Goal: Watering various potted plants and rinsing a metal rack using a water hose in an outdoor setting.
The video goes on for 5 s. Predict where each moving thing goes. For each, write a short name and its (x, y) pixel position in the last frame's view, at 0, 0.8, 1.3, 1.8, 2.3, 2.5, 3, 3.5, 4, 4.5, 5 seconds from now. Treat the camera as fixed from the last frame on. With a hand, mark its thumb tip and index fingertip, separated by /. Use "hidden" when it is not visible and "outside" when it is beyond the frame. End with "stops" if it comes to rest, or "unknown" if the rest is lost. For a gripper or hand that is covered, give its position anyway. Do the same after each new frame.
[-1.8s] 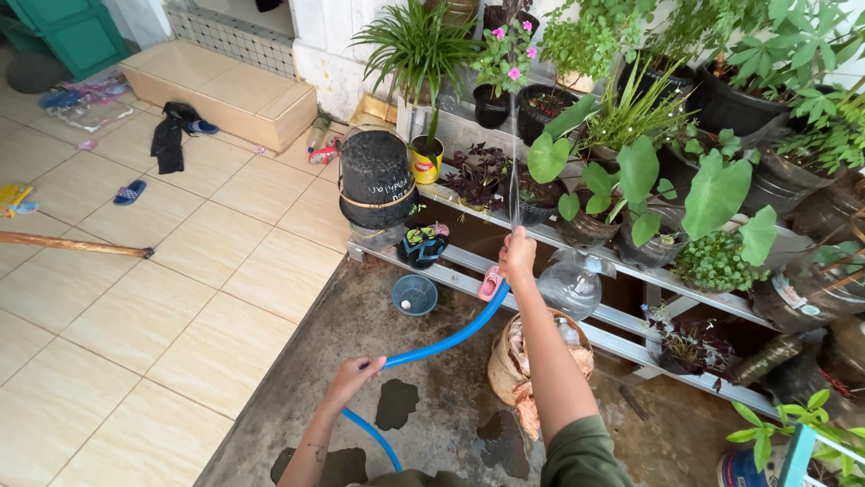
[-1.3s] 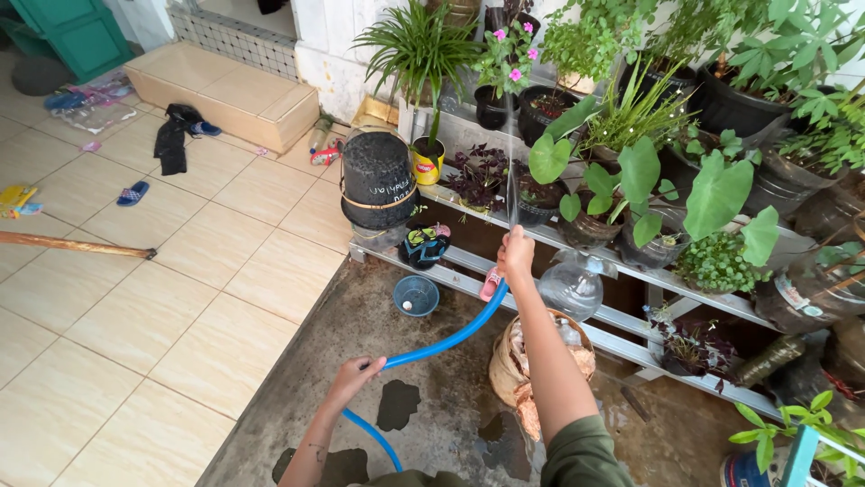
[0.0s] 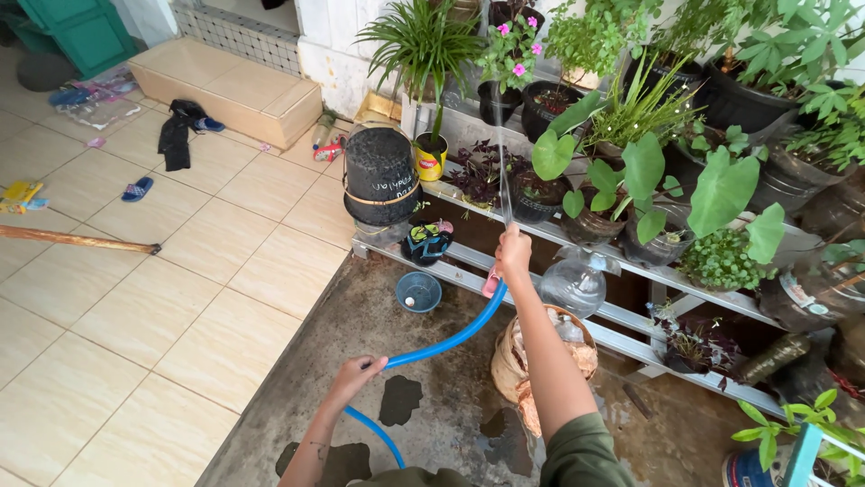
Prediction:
blue water hose: (457, 338) (458, 336) (460, 338) (462, 341) (465, 349) stops
right hand: (513, 226)/(504, 244) (525, 232)/(517, 249) (524, 232)/(516, 248) (529, 234)/(521, 253) (535, 248)/(529, 264) (532, 248)/(525, 264) (536, 249)/(528, 264) (543, 251)/(536, 266) (547, 253)/(538, 266) (544, 250)/(536, 264) (542, 248)/(533, 264)

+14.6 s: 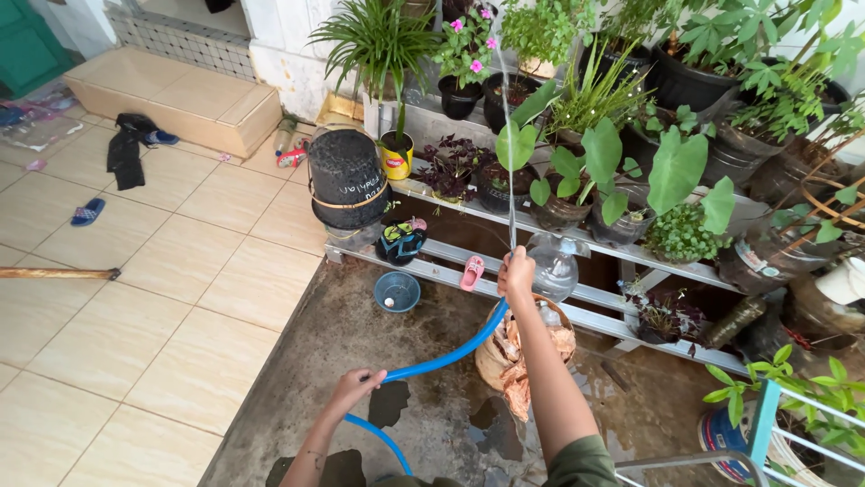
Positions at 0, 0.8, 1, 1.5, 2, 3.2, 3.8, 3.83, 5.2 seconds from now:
blue water hose: (457, 354) (457, 353) (458, 353) (458, 352) (458, 354) (479, 354) stops
left hand: (387, 370)/(380, 386) (388, 369)/(380, 387) (389, 369)/(381, 386) (388, 369)/(379, 388) (388, 370)/(380, 388) (407, 367)/(398, 384) stops
right hand: (517, 248)/(509, 265) (520, 248)/(513, 264) (521, 248)/(513, 264) (518, 248)/(510, 264) (519, 250)/(511, 266) (563, 258)/(552, 269) stops

